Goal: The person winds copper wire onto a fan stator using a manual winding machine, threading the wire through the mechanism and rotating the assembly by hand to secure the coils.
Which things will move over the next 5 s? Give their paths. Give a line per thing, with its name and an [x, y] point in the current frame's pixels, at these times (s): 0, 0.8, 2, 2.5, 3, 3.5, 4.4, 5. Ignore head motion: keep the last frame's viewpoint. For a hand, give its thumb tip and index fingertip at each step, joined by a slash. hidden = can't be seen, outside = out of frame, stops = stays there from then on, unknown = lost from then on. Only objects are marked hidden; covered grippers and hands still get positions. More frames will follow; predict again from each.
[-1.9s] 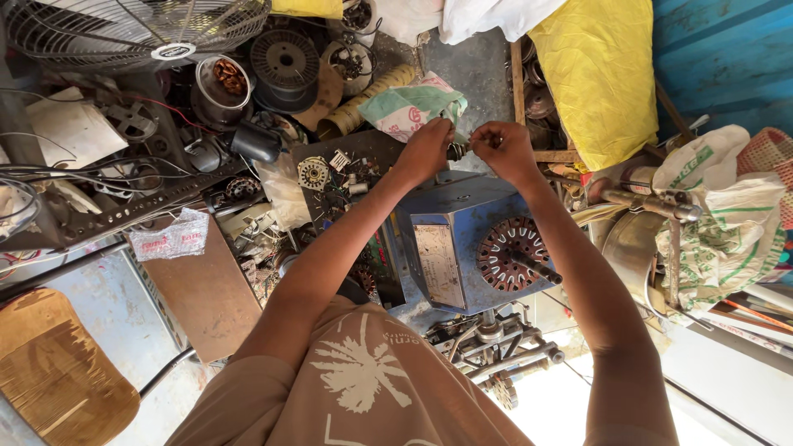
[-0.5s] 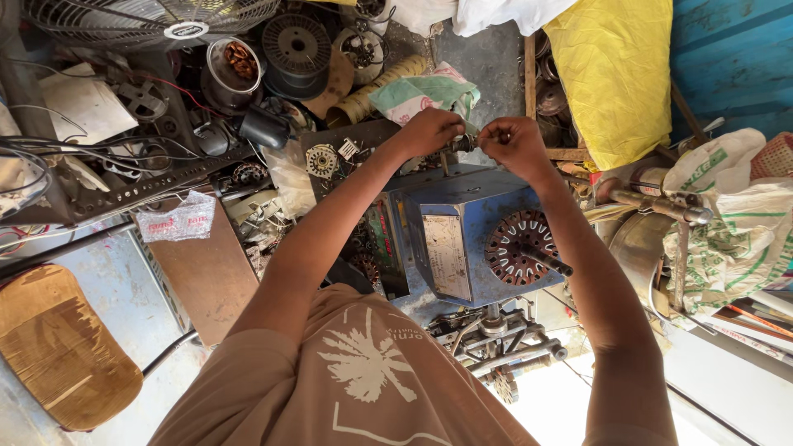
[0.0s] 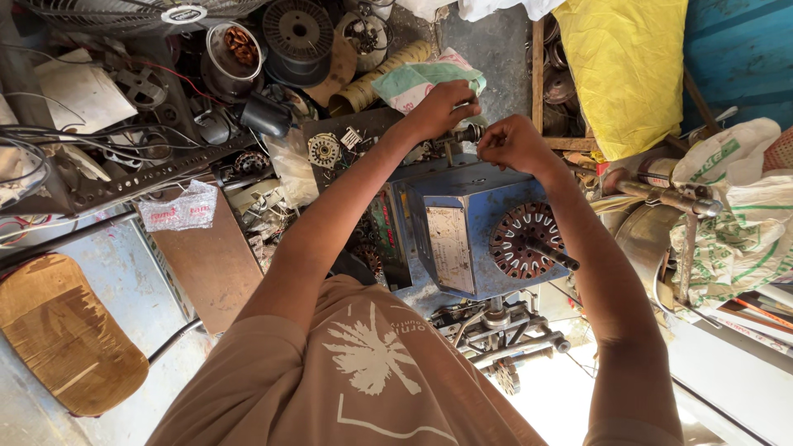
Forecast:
thin copper wire: [478, 129] [475, 125] [546, 390] [533, 352] [479, 224] [508, 101] [505, 94] [499, 87]
left hand: [481, 111]/[469, 108] [471, 114]/[460, 108] [544, 392]/[552, 389] [540, 362]/[540, 357] [482, 213]/[465, 214] [507, 97]/[505, 91] [505, 95]/[502, 87] [497, 94]/[497, 89]
right hand: [481, 154]/[481, 154] [479, 156]/[480, 156] [533, 391]/[551, 385] [518, 357]/[530, 353] [491, 234]/[493, 232] [513, 102]/[514, 106] [516, 106]/[513, 103] [501, 121]/[503, 94]

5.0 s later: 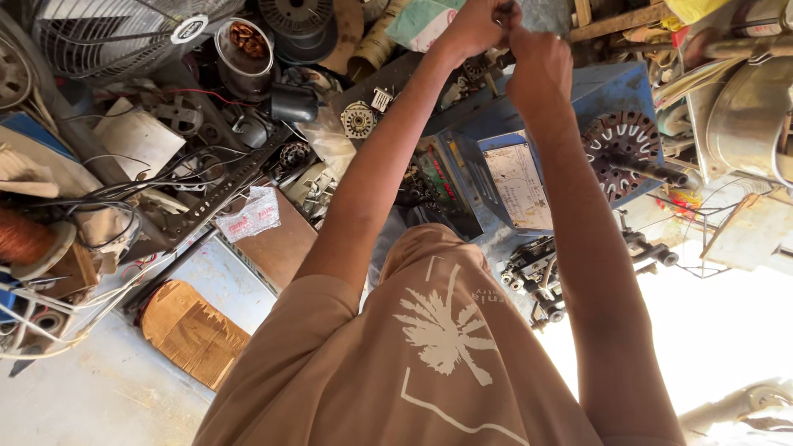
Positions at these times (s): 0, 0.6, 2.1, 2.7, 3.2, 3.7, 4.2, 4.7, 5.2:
bent metal flyer arm of the winding machine: [577, 136] [577, 136] [577, 136] [577, 136] [577, 136] [577, 136] [577, 136] [646, 162] [665, 184]
slotted fan stator with copper coils: hidden hidden hidden hidden [656, 215] [626, 195] [637, 186] [633, 188] [630, 186]
thin copper wire: [511, 27] [497, 18] [507, 24] [511, 31] hidden hidden hidden hidden hidden
left hand: [513, 33]/[510, 28] [503, 21]/[501, 17] [488, 15]/[480, 19] [472, 51]/[460, 41] [424, 88]/[413, 53] [500, 165]/[498, 168] [504, 150]/[505, 154] [564, 171]/[570, 175] [485, 142]/[488, 148]
right hand: [522, 67]/[514, 36] [504, 43]/[499, 38] [538, 50]/[539, 47] [570, 30]/[566, 11] [744, 292]/[729, 276] [686, 193]/[662, 188] [690, 181]/[677, 168] [687, 182]/[673, 172] [680, 184]/[673, 172]

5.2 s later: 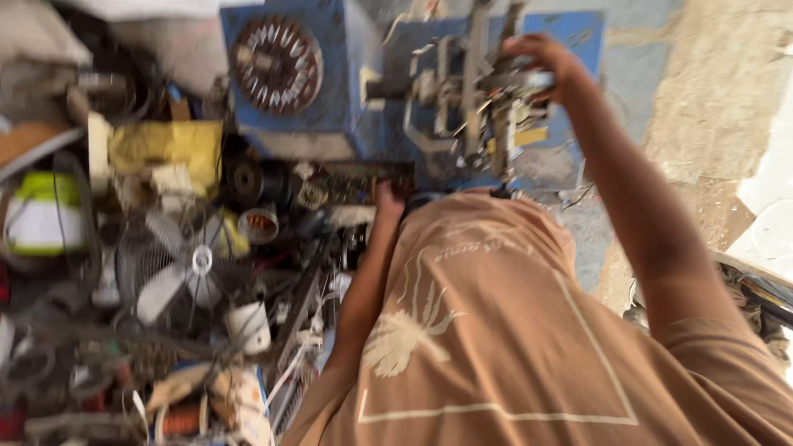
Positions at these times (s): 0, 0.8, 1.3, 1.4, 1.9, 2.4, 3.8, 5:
slotted fan stator with copper coils: [517, 82] [518, 90] [518, 94] [519, 93] [515, 94] [524, 78] [530, 95] [525, 102]
left hand: [386, 173]/[394, 173] [391, 176]/[396, 171] [321, 187]/[331, 187] [272, 184]/[278, 177] [235, 112]/[245, 102] [227, 99]/[239, 83] [253, 105]/[262, 96] [253, 97]/[267, 97]
right hand: [509, 51]/[521, 39] [513, 54]/[520, 47] [510, 59]/[520, 48] [511, 58]/[520, 49] [510, 59]/[518, 48] [528, 48]/[531, 33] [528, 50]/[531, 45] [525, 57]/[527, 53]

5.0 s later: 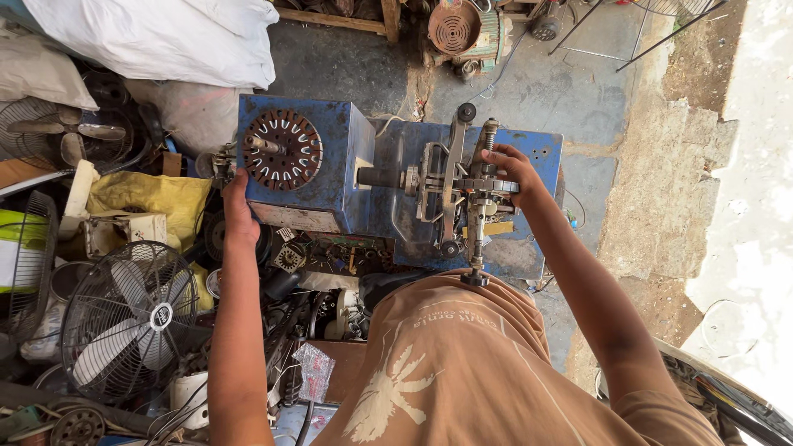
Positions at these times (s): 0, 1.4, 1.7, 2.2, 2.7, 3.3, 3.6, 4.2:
slotted fan stator with copper coils: [488, 186] [490, 185] [491, 184] [490, 187] [493, 185] [498, 182] [504, 186] [518, 195]
left hand: [239, 172]/[253, 169] [241, 170]/[256, 168] [242, 171]/[257, 167] [243, 172]/[257, 165] [242, 170]/[257, 163] [389, 202]/[367, 195] [559, 177]/[559, 158] [501, 197]/[504, 197]
right hand: [486, 154]/[490, 147] [488, 153]/[492, 148] [487, 152]/[492, 147] [488, 154]/[492, 149] [491, 152]/[494, 147] [478, 199]/[516, 170] [492, 199]/[515, 176] [548, 196]/[544, 186]

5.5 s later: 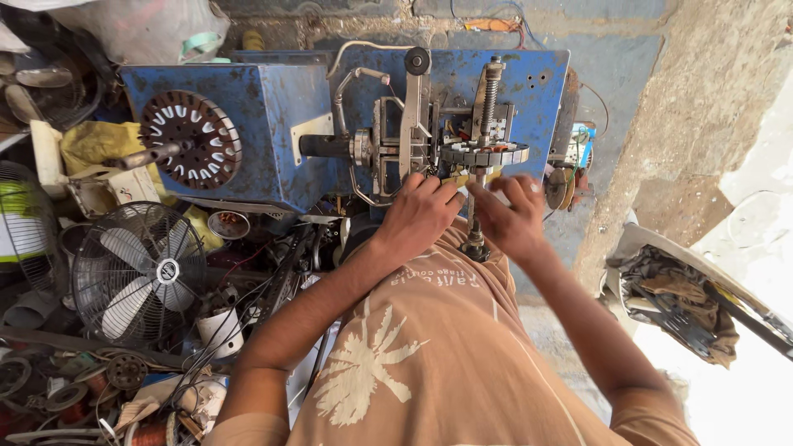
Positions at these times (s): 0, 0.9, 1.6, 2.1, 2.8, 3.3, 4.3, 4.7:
slotted fan stator with copper coils: [486, 154] [501, 141] [491, 150] [468, 162] [468, 162] [470, 171] [474, 164] [476, 162]
left hand: [446, 205]/[453, 200] [501, 137]/[491, 132] [477, 165]/[465, 157] [448, 182]/[447, 180] [454, 109]/[432, 103] [465, 206]/[463, 186] [460, 115]/[443, 115] [479, 212]/[482, 186]
right hand: [484, 192]/[478, 174] [486, 157]/[484, 159] [495, 118]/[481, 128] [472, 174]/[475, 165] [495, 135]/[482, 135] [495, 146]/[491, 137] [497, 128]/[480, 134] [495, 149]/[497, 137]

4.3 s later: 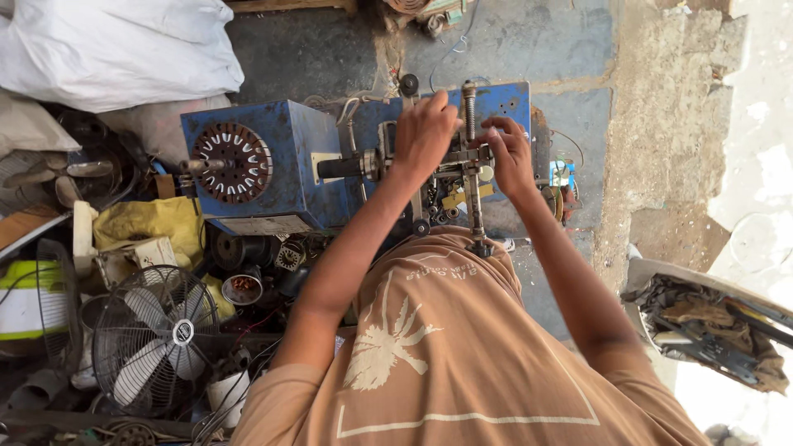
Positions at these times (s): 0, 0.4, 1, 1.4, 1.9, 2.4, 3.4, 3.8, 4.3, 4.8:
slotted fan stator with copper coils: [472, 156] [473, 149] [491, 149] [487, 150] [477, 158] [476, 157] [466, 144] [480, 159] [480, 152] [464, 147]
left hand: [460, 126]/[444, 126] [479, 208]/[481, 185] [497, 137]/[483, 130] [493, 133]/[480, 130] [471, 134]/[460, 130] [477, 139]/[462, 140] [452, 200]/[456, 193] [477, 170]/[474, 161] [465, 147]/[459, 151] [474, 194]/[469, 186]
right hand: [493, 134]/[478, 142] [492, 151]/[493, 141] [489, 164]/[487, 164] [496, 166]/[505, 160] [496, 151]/[482, 149] [508, 142]/[488, 152] [471, 196]/[470, 189] [488, 203]/[494, 209] [492, 193]/[500, 199] [495, 148]/[484, 153]

